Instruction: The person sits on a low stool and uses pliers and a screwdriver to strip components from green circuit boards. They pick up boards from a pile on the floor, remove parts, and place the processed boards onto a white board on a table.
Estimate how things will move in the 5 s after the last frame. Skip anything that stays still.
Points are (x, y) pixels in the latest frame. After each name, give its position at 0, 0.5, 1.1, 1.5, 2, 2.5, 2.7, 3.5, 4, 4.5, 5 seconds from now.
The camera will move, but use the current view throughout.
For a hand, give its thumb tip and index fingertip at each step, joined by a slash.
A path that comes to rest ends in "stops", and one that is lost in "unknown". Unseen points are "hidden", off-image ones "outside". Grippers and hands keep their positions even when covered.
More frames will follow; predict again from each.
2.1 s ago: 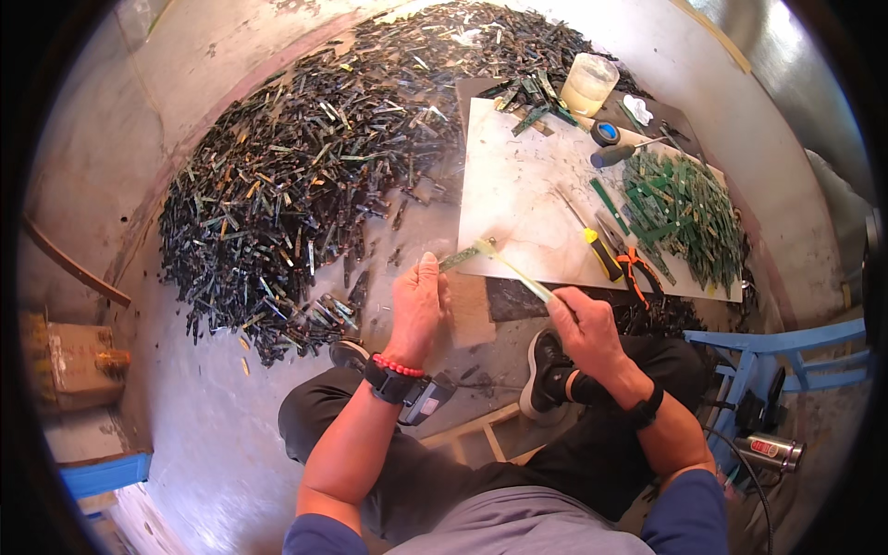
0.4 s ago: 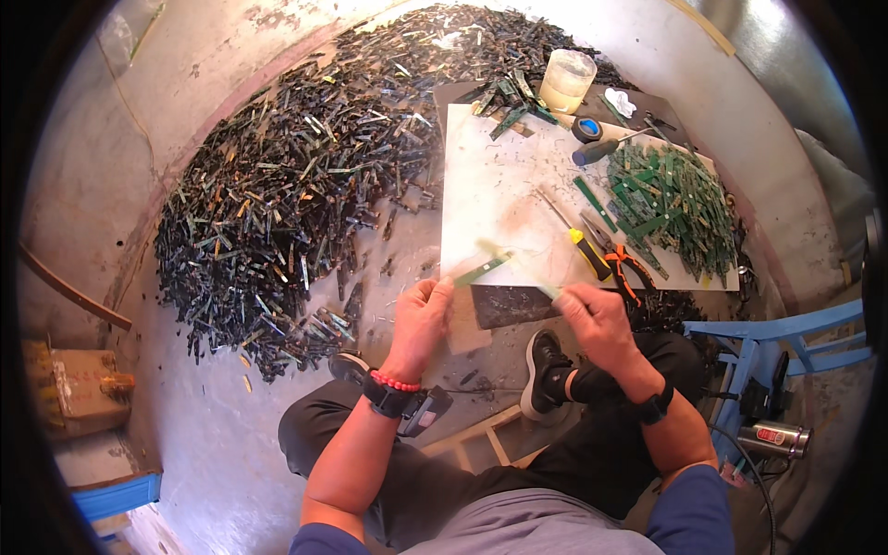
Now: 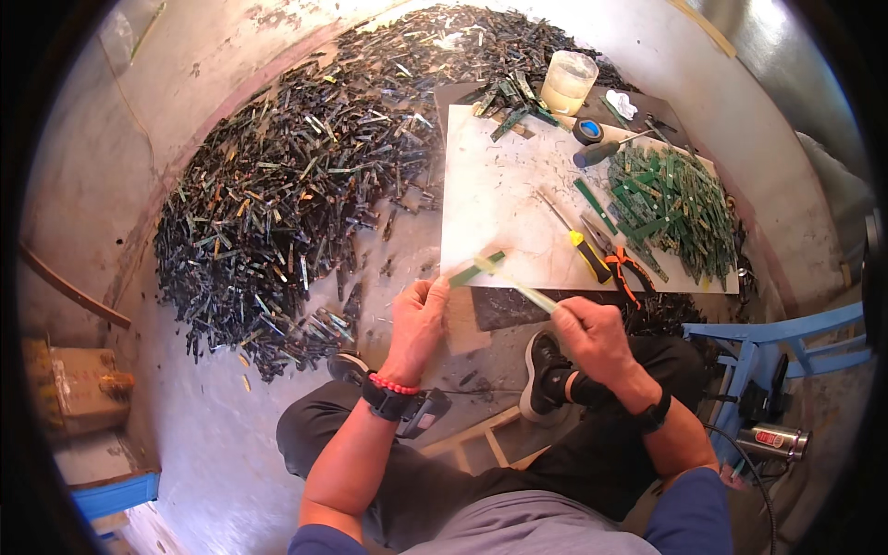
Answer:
pale green toothbrush: (520, 287) (528, 276) (524, 275) (532, 278) (535, 275) (525, 288) (512, 303) (498, 306) (504, 300) (606, 181) (596, 89)
green circuit board strip: (475, 269) (471, 268) (474, 269) (471, 269) (472, 271) (473, 273) (479, 270) (477, 266) (477, 267) (479, 274) (501, 290)
left hand: (445, 280)/(446, 298) (445, 281)/(446, 298) (446, 280)/(448, 299) (441, 279)/(446, 301) (441, 278)/(447, 301) (446, 279)/(450, 304) (446, 277)/(451, 302) (446, 279)/(452, 306) (447, 279)/(452, 308) (450, 284)/(455, 315) (465, 292)/(468, 324)
right hand: (560, 308)/(560, 312) (565, 305)/(565, 310) (552, 314)/(553, 322) (558, 311)/(559, 322) (557, 313)/(559, 323) (551, 321)/(556, 333) (546, 328)/(553, 341) (543, 329)/(548, 339) (544, 323)/(548, 335) (631, 240)/(622, 225) (623, 99)/(618, 106)

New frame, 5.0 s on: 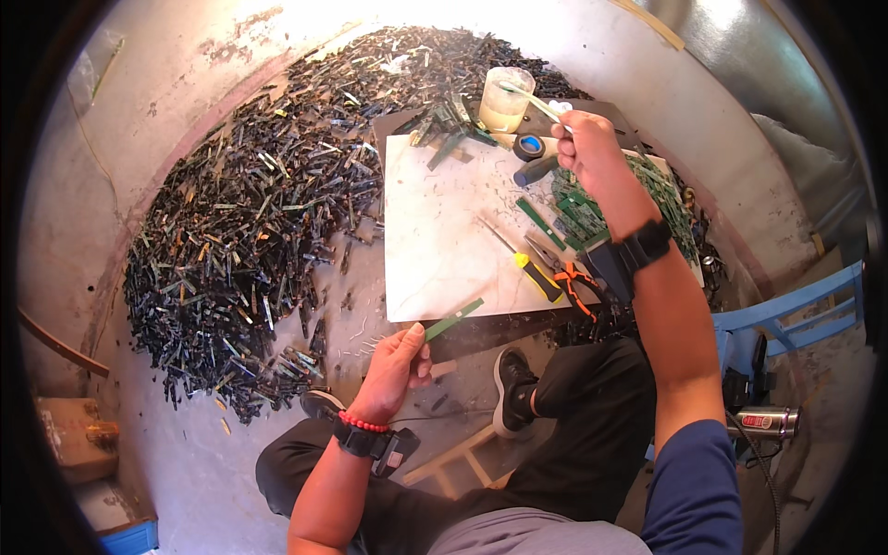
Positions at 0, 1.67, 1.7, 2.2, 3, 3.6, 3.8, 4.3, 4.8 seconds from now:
green circuit board strip: (452, 319) hidden hidden hidden hidden hidden hidden hidden (623, 258)
left hand: (417, 325)/(424, 355) (464, 396)/(444, 406) (463, 395)/(444, 406) (449, 397)/(432, 408) (446, 415)/(439, 431) (466, 405)/(461, 422) (487, 389)/(484, 408) (539, 366)/(529, 383) (505, 391)/(501, 402)
right hand: (562, 111)/(558, 119) (701, 222)/(689, 225) (700, 230)/(687, 232) (659, 323)/(653, 320) (595, 328)/(591, 335) (573, 296)/(569, 302) (591, 302)/(585, 307) (604, 276)/(604, 278) (625, 270)/(626, 268)

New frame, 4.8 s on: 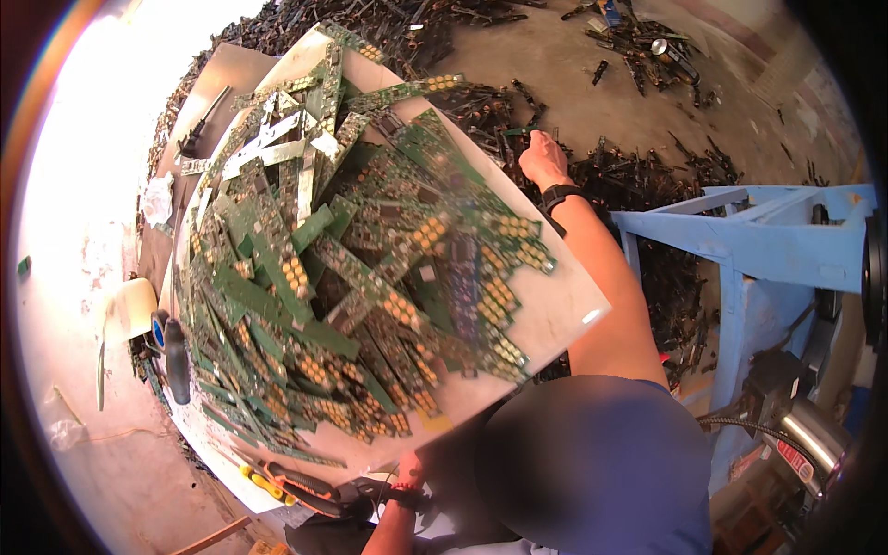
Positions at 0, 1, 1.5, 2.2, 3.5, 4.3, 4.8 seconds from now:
green circuit board strip: (519, 133) (547, 131) (565, 130) hidden (351, 527) (301, 526) (260, 506)
left hand: (434, 440)/(438, 448) (425, 433)/(430, 445) (418, 415)/(427, 429) (403, 460)/(409, 470) (366, 517)/(396, 527) (325, 529)/(351, 537) (277, 508)/(301, 517)
right hand: (531, 152)/(534, 143) (532, 130)/(535, 123) (568, 122)/(562, 129) (802, 324)/(754, 351) (361, 525)/(365, 520) (319, 524)/(326, 524) (264, 490)/(271, 490)

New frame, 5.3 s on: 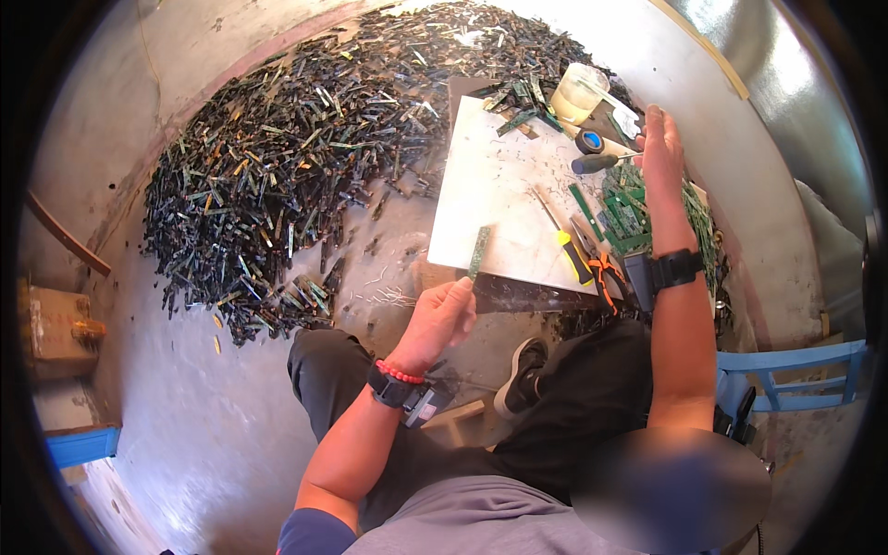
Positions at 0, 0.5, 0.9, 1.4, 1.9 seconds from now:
pale green toothbrush: (605, 94) (598, 101) (627, 114) (499, 292) (517, 254)
left hand: (466, 280)/(468, 312) (466, 285)/(470, 316) (457, 286)/(459, 317) (450, 276)/(454, 306) (445, 273)/(449, 304)
right hand: (649, 106)/(653, 112) (607, 104)/(606, 116) (632, 144)/(622, 143) (541, 307)/(537, 308) (547, 279)/(541, 292)

